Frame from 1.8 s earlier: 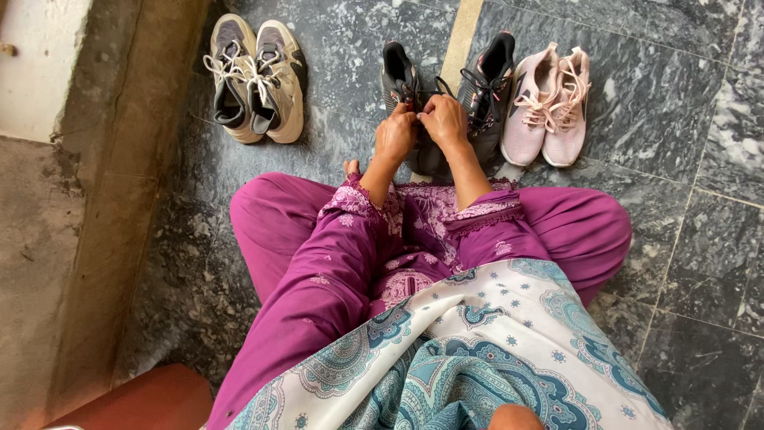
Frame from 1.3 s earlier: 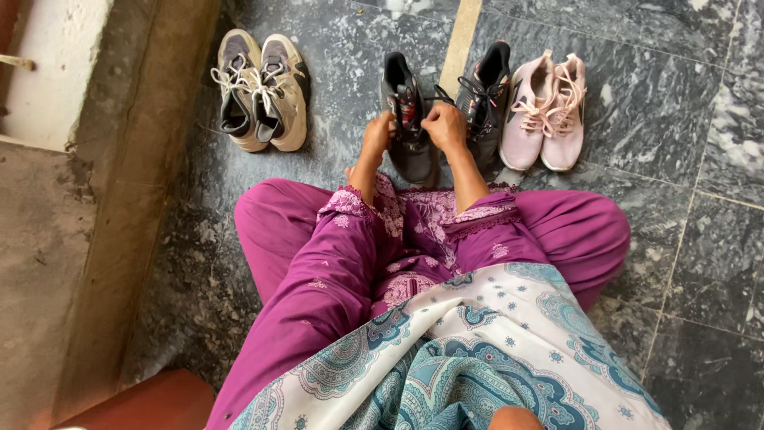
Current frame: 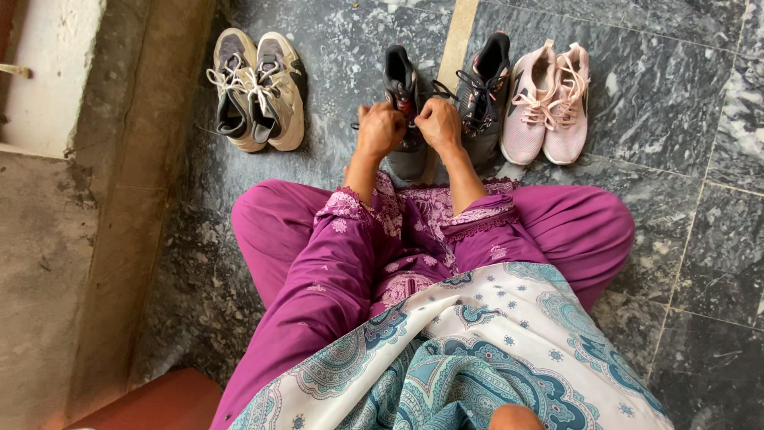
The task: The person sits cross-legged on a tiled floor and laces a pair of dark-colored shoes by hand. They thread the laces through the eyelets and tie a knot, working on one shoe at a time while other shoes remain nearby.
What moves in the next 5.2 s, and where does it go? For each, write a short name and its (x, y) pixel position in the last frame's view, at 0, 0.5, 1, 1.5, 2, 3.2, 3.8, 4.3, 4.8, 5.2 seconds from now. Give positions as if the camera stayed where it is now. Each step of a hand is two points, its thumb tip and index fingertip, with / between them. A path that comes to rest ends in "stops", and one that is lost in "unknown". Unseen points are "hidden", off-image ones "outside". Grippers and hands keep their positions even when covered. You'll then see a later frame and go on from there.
dark grey sneaker with red tongue: (403, 112) (405, 114) (405, 112) (410, 114) (421, 101) (417, 102) (420, 91) (419, 92) (420, 95) (413, 98)
black shoelace: (408, 117) (410, 116) (384, 123) (369, 125) (405, 108) (388, 113) (385, 102) (387, 102) (395, 110) (390, 112)
left hand: (404, 128)/(403, 122) (402, 125)/(403, 123) (332, 89)/(331, 86) (410, 124)/(411, 124) (388, 97)/(391, 96) (415, 145)/(396, 120) (405, 134)/(404, 97) (385, 106)/(377, 99) (387, 114)/(388, 89) (377, 111)/(370, 103)
right hand: (418, 117)/(424, 119) (417, 118)/(425, 120) (421, 116)/(427, 118) (420, 117)/(427, 119) (434, 110)/(441, 112) (417, 132)/(418, 137) (430, 117)/(428, 117) (427, 112)/(430, 117) (415, 126)/(413, 116) (429, 125)/(425, 122)

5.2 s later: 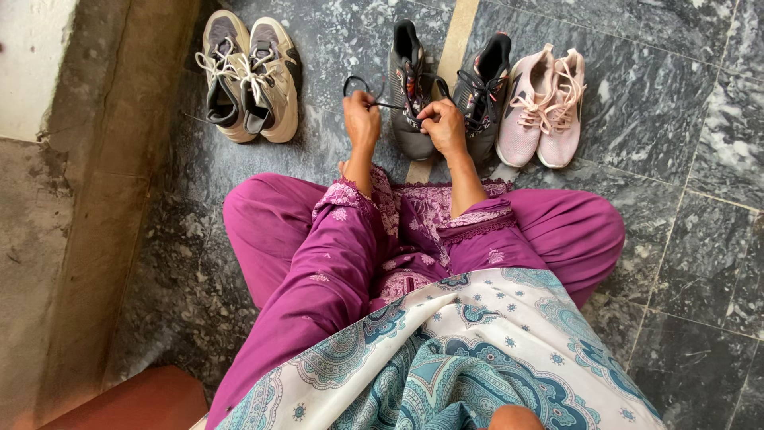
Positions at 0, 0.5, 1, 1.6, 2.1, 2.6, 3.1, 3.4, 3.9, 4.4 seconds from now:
black shoelace: (387, 105) (370, 103) (366, 100) (368, 96) (372, 96) (373, 98) (411, 114) (411, 113) (420, 121) (411, 113)
left hand: (373, 103)/(366, 94) (411, 103)/(398, 106) (398, 98)/(393, 100) (396, 105)/(392, 106) (403, 111)/(398, 110) (400, 109)/(395, 108) (402, 112)/(395, 111) (405, 112)/(398, 111) (398, 107)/(393, 107) (403, 112)/(397, 112)
right hand: (426, 121)/(422, 118) (425, 113)/(422, 109) (416, 115)/(418, 107) (415, 119)/(416, 118) (416, 122)/(424, 114) (415, 124)/(414, 122) (427, 115)/(428, 115) (411, 127)/(416, 121) (448, 152)/(445, 147) (412, 123)/(414, 122)

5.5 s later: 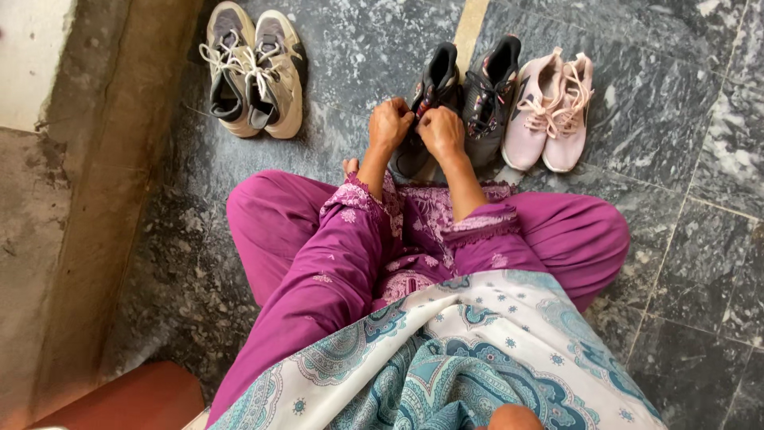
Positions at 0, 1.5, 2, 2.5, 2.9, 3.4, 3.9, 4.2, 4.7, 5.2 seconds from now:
dark grey sneaker with red tongue: (424, 110) (420, 106) (420, 106) (416, 107) (415, 96) (410, 99) (408, 105) (413, 100) stops
black shoelace: (418, 117) (423, 126) (467, 95) (435, 104) (429, 103) (434, 109) (414, 124) (424, 112) (418, 117) (384, 97)
left hand: (409, 114)/(404, 113) (406, 126)/(406, 122) (410, 132)/(409, 127) (411, 127)/(410, 123) (394, 104)/(397, 108) (415, 132)/(404, 123) (392, 94)/(392, 109) (416, 134)/(406, 127) (416, 129)/(407, 126) (325, 61)/(334, 71)
right hand: (418, 126)/(422, 123) (428, 135)/(431, 131) (539, 48)/(568, 2) (418, 142)/(425, 128) (412, 136)/(428, 112) (417, 128)/(427, 107) (415, 138)/(430, 117) (422, 130)/(428, 116) (415, 128)/(429, 118) (420, 135)/(431, 126)

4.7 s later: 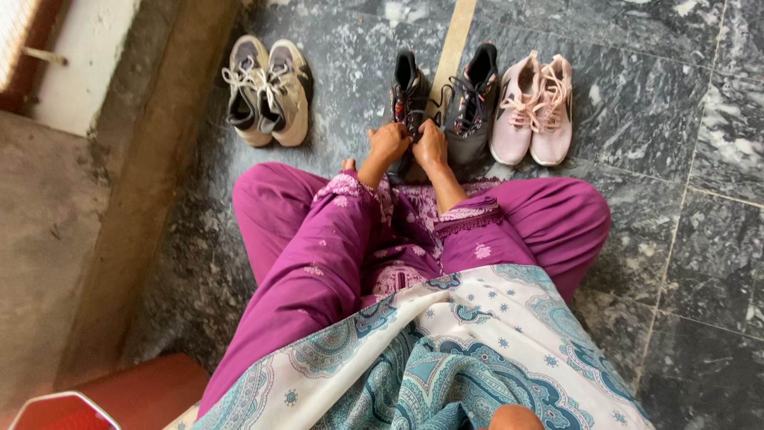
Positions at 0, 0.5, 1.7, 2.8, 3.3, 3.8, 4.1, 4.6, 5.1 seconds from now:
black shoelace: (412, 128) (373, 109) (385, 115) (356, 129) (352, 126) (357, 129) (359, 127) stops
left hand: (411, 139)/(403, 137) (317, 82)/(326, 89) (366, 78)/(363, 79) (405, 131)/(391, 127) (401, 122)/(402, 111) (418, 128)/(414, 124) (408, 110)/(401, 111) (406, 119)/(401, 112) (404, 105)/(407, 108)
right hand: (410, 138)/(422, 129) (416, 146)/(426, 136) (415, 144)/(423, 143) (411, 151)/(421, 147) (408, 124)/(419, 114) (420, 126)/(428, 118) (429, 115)/(436, 116) (413, 119)/(421, 120) (418, 117)/(427, 108)

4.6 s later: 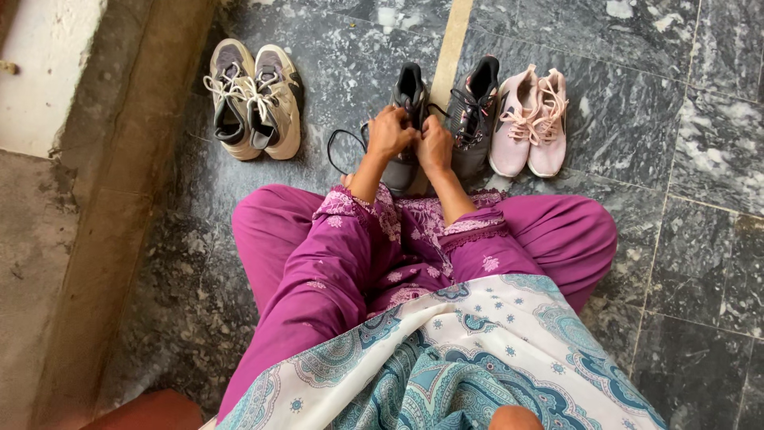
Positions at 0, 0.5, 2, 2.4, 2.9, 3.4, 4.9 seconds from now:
black shoelace: (361, 136) (360, 132) (358, 136) (408, 126) (408, 111) (398, 134) (423, 133)
left hand: (410, 130)/(404, 122) (407, 116)/(409, 118) (408, 126)/(401, 116) (404, 123)/(399, 118) (451, 61)/(447, 55) (404, 149)/(398, 143) (412, 151)/(407, 144)
right hand: (416, 130)/(424, 131) (421, 128)/(431, 119) (421, 120)/(425, 128) (438, 118)/(435, 130) (396, 143)/(394, 138) (407, 125)/(408, 135) (431, 118)/(429, 124)

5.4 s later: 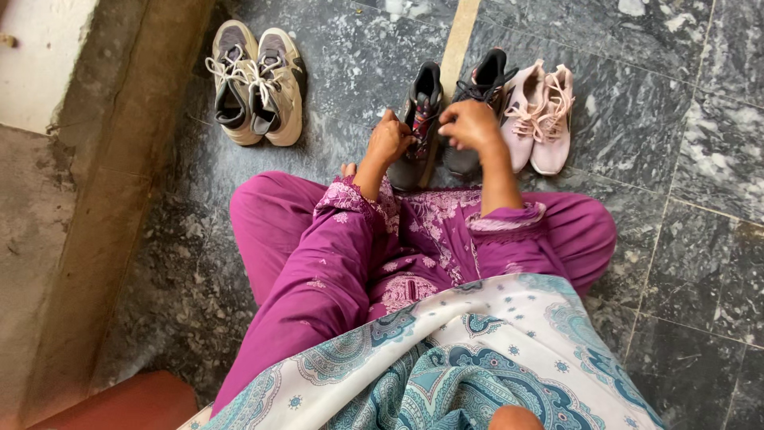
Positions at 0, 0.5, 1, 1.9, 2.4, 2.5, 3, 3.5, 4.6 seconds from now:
black shoelace: (432, 122) (418, 130) (457, 105) (448, 131) (424, 109) (421, 110) (411, 71) (408, 94) (443, 95)
left hand: (414, 140)/(410, 131) (411, 141)/(411, 132) (408, 150)/(410, 139) (446, 143)/(438, 139) (427, 88)/(426, 89) (441, 75)/(437, 78) (331, 45)/(329, 54) (370, 89)/(362, 84) (415, 93)/(416, 104)
right hand: (442, 129)/(441, 122) (416, 136)/(421, 134) (530, 60)/(525, 68) (460, 106)/(456, 117) (426, 135)/(422, 110) (412, 138)/(409, 129) (508, 89)/(504, 88) (458, 92)/(454, 87) (476, 78)/(475, 81)

